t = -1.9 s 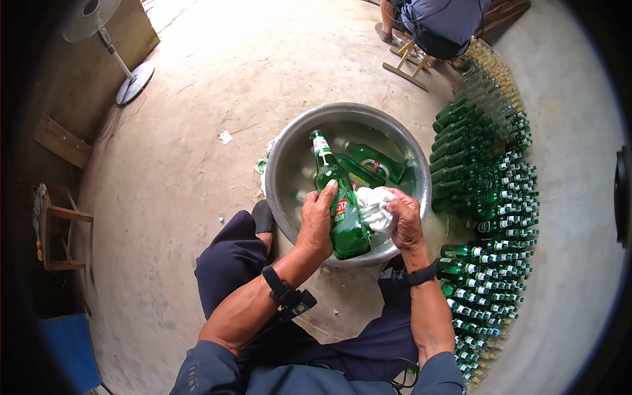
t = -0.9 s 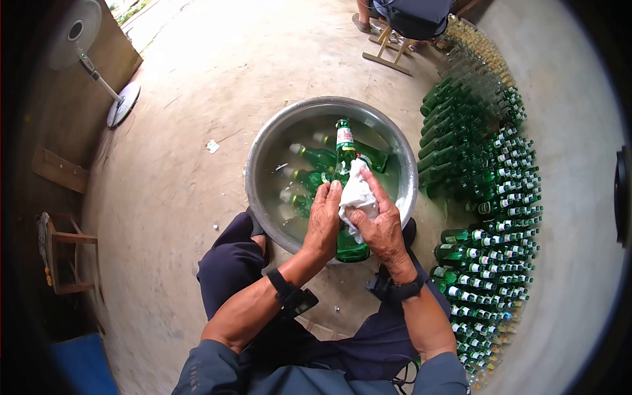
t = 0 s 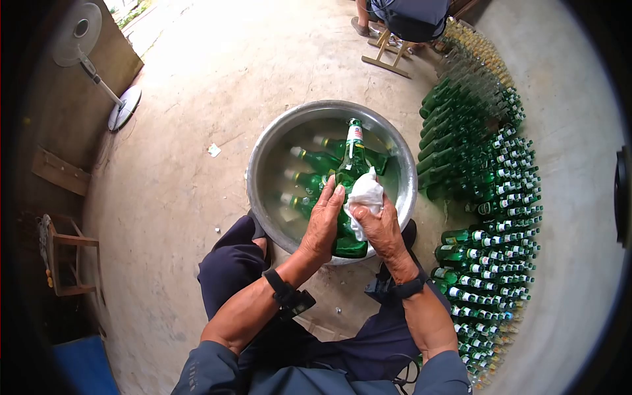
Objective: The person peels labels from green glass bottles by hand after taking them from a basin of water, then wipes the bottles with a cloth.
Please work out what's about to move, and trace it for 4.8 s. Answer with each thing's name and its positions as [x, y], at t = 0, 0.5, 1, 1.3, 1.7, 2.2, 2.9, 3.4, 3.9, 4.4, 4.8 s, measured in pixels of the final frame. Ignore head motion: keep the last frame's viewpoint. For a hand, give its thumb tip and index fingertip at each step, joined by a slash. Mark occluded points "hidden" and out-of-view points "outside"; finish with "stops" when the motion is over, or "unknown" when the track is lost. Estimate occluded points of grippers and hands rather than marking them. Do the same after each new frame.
green glass beer bottle: [352, 195] [364, 204] [348, 193] [360, 203] [354, 193] [356, 198] [362, 209] [372, 221] [374, 225] [369, 222] [366, 218]
white cloth: [364, 198] [379, 199] [356, 210] [374, 203] [361, 210] [370, 210] [373, 199] [388, 193] [394, 185] [370, 199] [367, 202]
left hand: [339, 187]/[337, 176] [355, 196]/[351, 182] [336, 186]/[337, 174] [353, 194]/[348, 181] [339, 184]/[344, 172] [349, 194]/[344, 179] [346, 193]/[355, 186] [358, 201]/[365, 197] [369, 209]/[363, 205] [351, 202]/[369, 202] [349, 200]/[367, 197]
right hand: [351, 207]/[360, 177] [366, 192]/[367, 185] [337, 217]/[367, 182] [360, 199]/[363, 188] [343, 220]/[372, 183] [360, 205]/[358, 200] [357, 206]/[374, 176] [373, 200]/[396, 169] [381, 194]/[404, 164] [362, 210]/[375, 182] [359, 211]/[374, 187]

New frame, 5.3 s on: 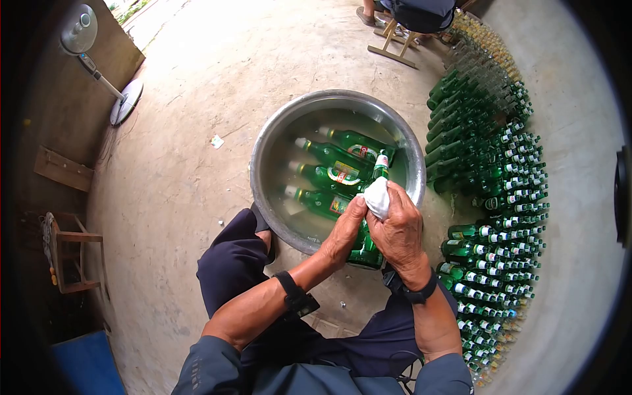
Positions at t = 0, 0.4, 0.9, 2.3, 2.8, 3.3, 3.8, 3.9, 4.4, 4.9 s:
green glass beer bottle: [372, 214] [372, 215] [373, 215] [367, 204] [369, 208] [358, 197] [366, 195] [369, 201] [358, 200] [351, 202]
white cloth: [377, 197] [379, 199] [380, 200] [368, 203] [384, 184] [365, 199] [382, 203] [385, 199] [368, 211] [364, 193]
left hand: [359, 194]/[376, 192] [361, 195]/[374, 193] [361, 196]/[375, 193] [348, 183]/[367, 183] [362, 199]/[359, 185] [343, 185]/[352, 174] [358, 189]/[360, 179] [362, 195]/[365, 188] [339, 184]/[361, 177] [339, 188]/[339, 175]
right hand: [368, 204]/[384, 183] [371, 205]/[386, 184] [371, 206]/[386, 186] [361, 209]/[377, 182] [369, 188]/[375, 178] [353, 211]/[376, 172] [368, 211]/[392, 172] [373, 201]/[378, 176] [355, 230]/[377, 184] [351, 203]/[372, 169]

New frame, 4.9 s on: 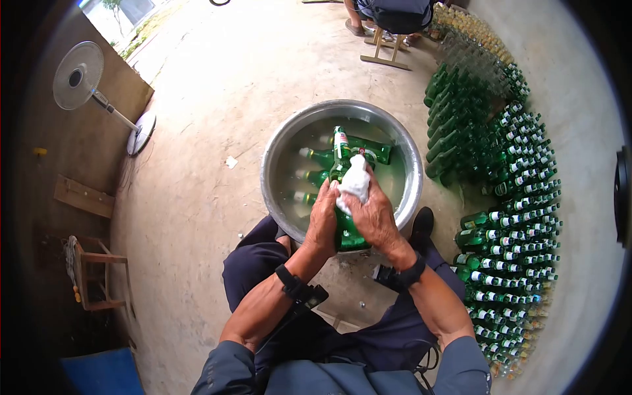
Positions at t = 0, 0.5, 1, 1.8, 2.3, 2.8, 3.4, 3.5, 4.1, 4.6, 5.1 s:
green glass beer bottle: [346, 194] [344, 189] [347, 188] [357, 207] [353, 202] [350, 189] [342, 185] [346, 187] [355, 196] [344, 191] [355, 196]
white cloth: [354, 183] [354, 196] [356, 189] [382, 172] [354, 173] [345, 202] [346, 205] [348, 202] [371, 169] [352, 207] [377, 170]
left hand: [331, 181]/[333, 172] [335, 175]/[341, 166] [335, 174]/[340, 166] [344, 183]/[363, 190] [340, 180]/[356, 178] [331, 172]/[347, 174] [328, 170]/[342, 171] [331, 172]/[346, 173] [337, 176]/[358, 178] [328, 173]/[350, 178] [340, 178]/[359, 182]
right hand: [343, 192]/[360, 161] [343, 203]/[361, 174] [343, 199]/[362, 167] [371, 165]/[372, 163] [357, 177]/[358, 158] [338, 217]/[341, 194] [341, 214]/[340, 196] [343, 209]/[344, 190] [366, 171]/[370, 157] [343, 213]/[348, 198] [374, 172]/[375, 163]

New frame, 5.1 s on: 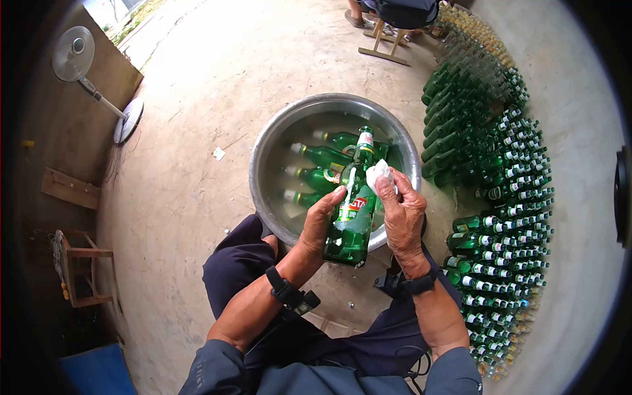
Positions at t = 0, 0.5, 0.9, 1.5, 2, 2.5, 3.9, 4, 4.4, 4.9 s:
white cloth: [380, 177] [355, 214] [367, 193] [363, 199] [353, 217] [358, 209] [382, 190] [382, 190] [374, 193] [375, 200]
left hand: [339, 184]/[359, 188] [324, 179]/[348, 184] [337, 186]/[354, 188] [340, 184]/[354, 187] [335, 183]/[350, 190] [339, 190]/[351, 191] [338, 180]/[353, 188] [338, 182]/[354, 188] [339, 186]/[355, 188] [343, 189]/[355, 192]
right hand: [377, 180]/[377, 169] [349, 216]/[353, 201] [358, 195]/[366, 180] [355, 199]/[363, 186] [348, 220]/[355, 203] [351, 211]/[358, 196] [385, 184]/[384, 178] [387, 184]/[385, 178] [375, 189]/[377, 182] [371, 191]/[377, 183]

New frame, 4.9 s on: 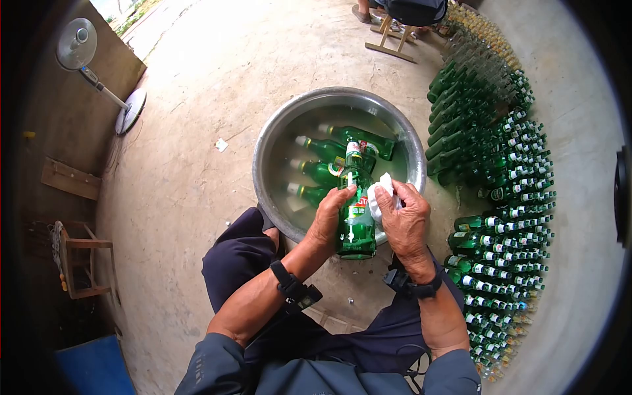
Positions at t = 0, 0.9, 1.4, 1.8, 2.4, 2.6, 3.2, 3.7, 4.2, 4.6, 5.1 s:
green glass beer bottle: [355, 204] [359, 209] [359, 211] [359, 213] [357, 215] [357, 216] [358, 218] [358, 220] [359, 221] [358, 219] [356, 207]
white cloth: [381, 196] [378, 199] [376, 201] [373, 201] [370, 205] [369, 206] [367, 207] [366, 208] [366, 208] [365, 207] [372, 202]
left hand: [349, 184]/[360, 187] [354, 190]/[361, 196] [353, 192]/[365, 198] [356, 196]/[365, 199] [356, 201]/[362, 202] [355, 203]/[360, 203] [355, 205]/[359, 204] [355, 207]/[360, 208] [356, 208]/[362, 209] [357, 208]/[360, 206] [352, 186]/[355, 190]
right hand: [377, 187]/[384, 179] [379, 188]/[382, 187] [373, 194]/[380, 188] [369, 198]/[377, 190] [363, 207]/[373, 199] [363, 209]/[373, 200] [361, 211]/[373, 206] [362, 212]/[372, 207] [364, 212]/[373, 209] [363, 212]/[373, 208] [360, 202]/[371, 195]

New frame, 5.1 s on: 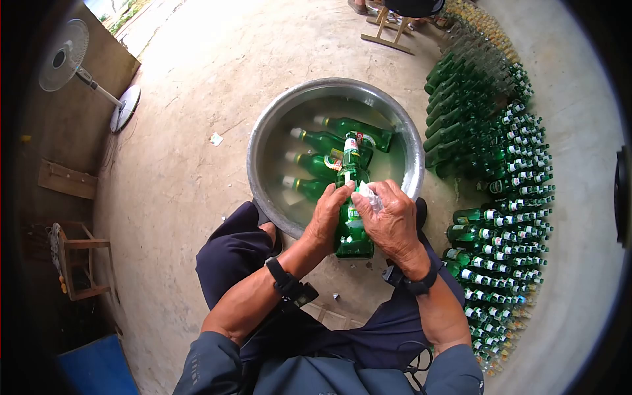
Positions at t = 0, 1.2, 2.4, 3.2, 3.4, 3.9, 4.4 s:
green glass beer bottle: [354, 200] [352, 208] [357, 213] [358, 211] [355, 207] [343, 200] [351, 207]
white cloth: [369, 196] [367, 185] [371, 187] [388, 191] [383, 189] [366, 188] [374, 170]
left hand: [348, 179]/[352, 183] [345, 183]/[350, 192] [351, 186]/[358, 191] [352, 186]/[362, 191] [345, 179]/[359, 180] [332, 172]/[343, 174] [341, 181]/[350, 184]
right hand: [358, 195]/[369, 188] [356, 188]/[366, 191] [361, 184]/[370, 188] [408, 153]/[398, 156] [387, 160]/[382, 164] [346, 193]/[362, 178] [358, 176]/[373, 165]

